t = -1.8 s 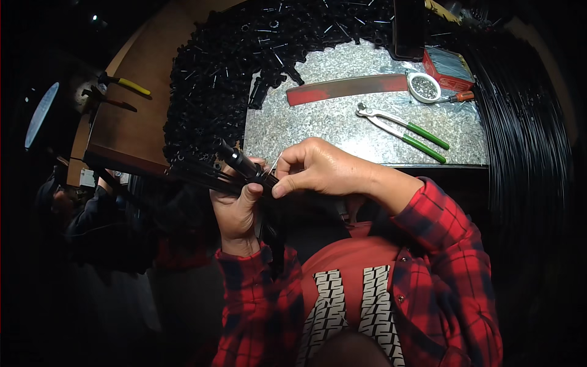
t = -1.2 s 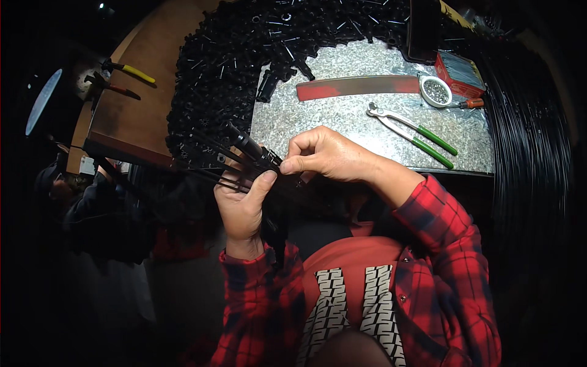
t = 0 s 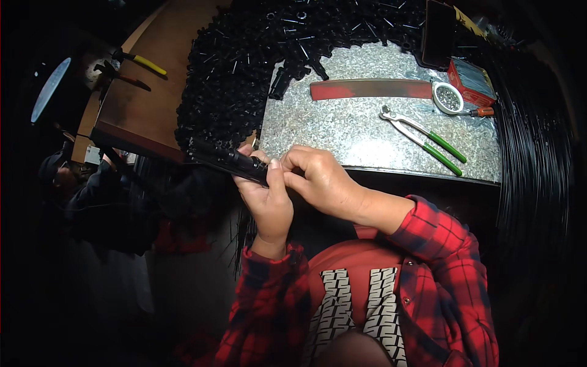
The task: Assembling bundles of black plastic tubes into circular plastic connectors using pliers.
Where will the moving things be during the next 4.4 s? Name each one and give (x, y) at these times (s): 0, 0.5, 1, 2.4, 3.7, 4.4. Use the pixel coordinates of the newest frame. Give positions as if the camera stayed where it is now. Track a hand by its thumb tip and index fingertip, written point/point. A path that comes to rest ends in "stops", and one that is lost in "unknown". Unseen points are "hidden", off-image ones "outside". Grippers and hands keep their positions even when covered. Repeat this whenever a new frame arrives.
bundle of black rods with a tubular connector: (249, 169) (247, 173) (251, 178) (280, 178) (287, 184) (303, 185)
green-handled pliers: (421, 137) (421, 137) (421, 137) (425, 127) (379, 192) (383, 212)
left hand: (276, 162)/(248, 146) (277, 171)/(258, 158) (284, 173)/(267, 165) (331, 185)/(308, 172) (328, 214)/(314, 163) (336, 230)/(340, 167)
right hand: (282, 174)/(291, 172) (284, 182)/(293, 178) (288, 185)/(296, 170) (425, 170)/(433, 171) (412, 199)/(421, 191) (400, 239)/(397, 219)

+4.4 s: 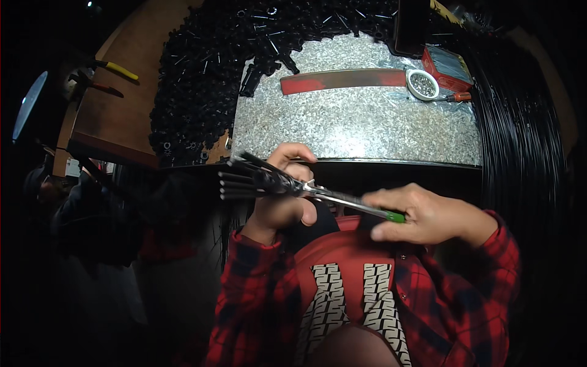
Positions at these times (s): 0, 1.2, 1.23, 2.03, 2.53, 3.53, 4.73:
bundle of black rods with a tubular connector: (271, 183) (280, 196) (281, 195) (238, 184) (252, 189) (264, 185) (284, 176)
green-handled pliers: (358, 204) (368, 192) (368, 191) (364, 168) (364, 169) (361, 171) (380, 168)
left hand: (307, 226)/(308, 161) (328, 229)/(300, 172) (332, 227)/(301, 175) (253, 210)/(268, 181) (295, 222)/(281, 180) (309, 204)/(287, 178) (333, 203)/(302, 182)
right hand: (378, 229)/(373, 209) (403, 182)/(402, 168) (405, 179)/(402, 167) (389, 185)/(403, 170) (387, 170)/(402, 154) (386, 166)/(406, 160) (410, 157)/(423, 157)

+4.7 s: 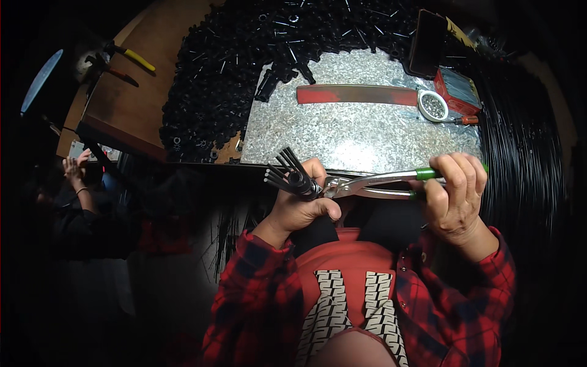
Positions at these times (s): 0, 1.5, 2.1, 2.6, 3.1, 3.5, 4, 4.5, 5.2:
bundle of black rods with a tubular connector: (297, 183) (294, 173) (312, 182) (303, 175) (293, 178) (295, 204) (292, 202) (298, 192) (333, 187)
green-handled pliers: (393, 184) (373, 198) (381, 201) (367, 203) (409, 133) (408, 93) (407, 89) (441, 94) (390, 167)
left hand: (342, 214)/(313, 190) (322, 218)/(337, 173) (343, 228)/(348, 176) (333, 216)/(338, 172) (336, 198)/(321, 161) (339, 232)/(322, 173) (334, 226)/(318, 170) (347, 206)/(325, 161) (364, 214)/(346, 164)
right hand: (420, 176)/(432, 177) (400, 223)/(403, 198) (413, 217)/(390, 186) (373, 222)/(381, 208) (427, 150)/(428, 143) (430, 106)/(429, 105) (425, 103)/(427, 102) (418, 112)/(418, 122) (354, 192)/(351, 190)

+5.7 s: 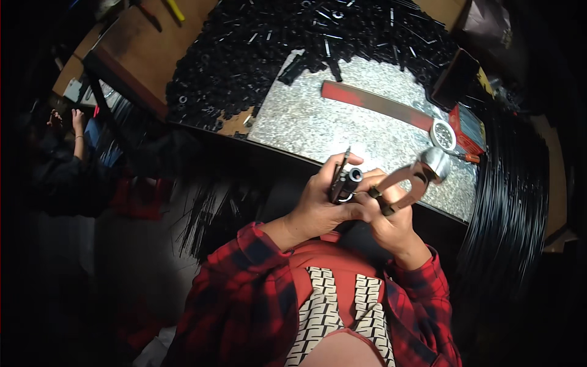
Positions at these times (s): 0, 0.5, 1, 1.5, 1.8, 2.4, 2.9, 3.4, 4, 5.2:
bundle of black rods with a tubular connector: (344, 184) (344, 182) (338, 182) (279, 173) (276, 175) (298, 180) (301, 179) (285, 177) (279, 185) (338, 197)
green-handled pliers: (402, 186) (394, 206) (387, 203) (351, 178) (351, 209) (363, 207) (363, 210) (367, 211) (362, 217) (389, 168)
left hand: (371, 216)/(357, 164) (370, 214)/(356, 160) (364, 221)/(351, 158) (307, 216)/(319, 148) (305, 212)/(330, 173) (333, 227)/(340, 182) (340, 226)/(341, 186) (324, 219)/(331, 180) (328, 209)/(326, 196) (206, 144)/(266, 131)
right hand: (364, 196)/(360, 192) (354, 195)/(359, 192) (348, 198)/(350, 193) (348, 220)/(347, 187) (385, 224)/(366, 186) (389, 215)/(374, 183) (390, 220)/(374, 187) (386, 221)/(373, 187) (381, 228)/(363, 196) (384, 239)/(410, 173)

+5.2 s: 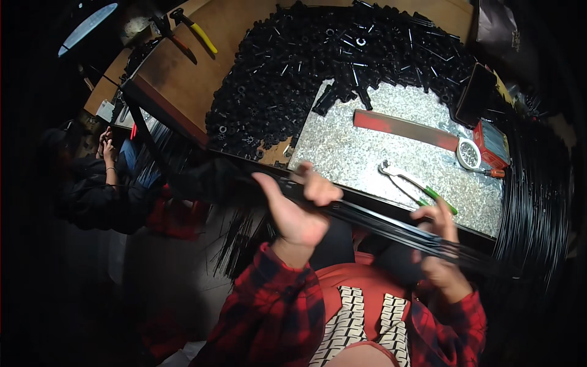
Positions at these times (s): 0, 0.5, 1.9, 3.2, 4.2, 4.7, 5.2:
bundle of black rods with a tubular connector: (371, 222) (407, 221) (419, 190) (396, 193) (392, 187) (394, 200) (396, 203)
small round black plastic connector: hidden hidden hidden (342, 116) (386, 137) (396, 156) (394, 157)
left hand: (250, 175)/(305, 164) (395, 212)/(383, 174) (417, 153)/(417, 155) (347, 127)/(351, 107) (384, 147)/(391, 124) (378, 163)/(390, 145) (383, 166)/(399, 143)
right hand: (414, 259)/(437, 195) (381, 239)/(390, 235) (408, 185)/(407, 185) (397, 176)/(403, 176) (389, 165)/(384, 160) (390, 180)/(383, 185) (391, 185)/(382, 188)

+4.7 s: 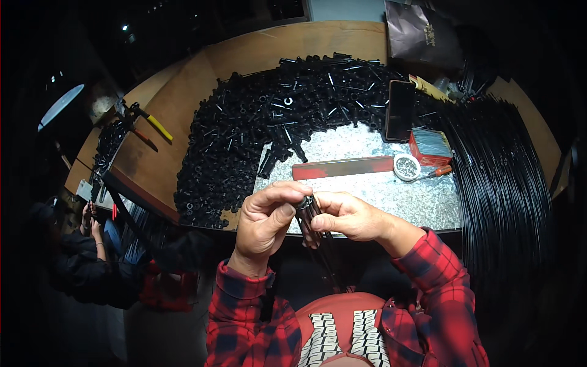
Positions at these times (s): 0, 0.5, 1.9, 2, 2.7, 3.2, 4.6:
bundle of black rods with a tubular connector: (316, 234) (318, 235) (313, 225) (314, 226) (289, 235) (296, 237) (307, 264)
green-handled pliers: hidden hidden (388, 217) (388, 217) (366, 219) (360, 216) (355, 266)
small round black plastic connector: (305, 201) (301, 203) (290, 204) (292, 204) (274, 224) (287, 230) (302, 259)
left hand: (292, 211)/(298, 195) (293, 212)/(305, 191) (300, 213)/(298, 197) (299, 214)/(299, 198) (288, 217)/(280, 209) (302, 224)/(296, 224) (331, 275)/(317, 249)
right hand: (310, 219)/(309, 225) (311, 223)/(308, 228) (308, 225)/(317, 222) (307, 227)/(317, 223) (352, 228)/(366, 213) (364, 231)/(375, 224) (371, 276)/(370, 262)

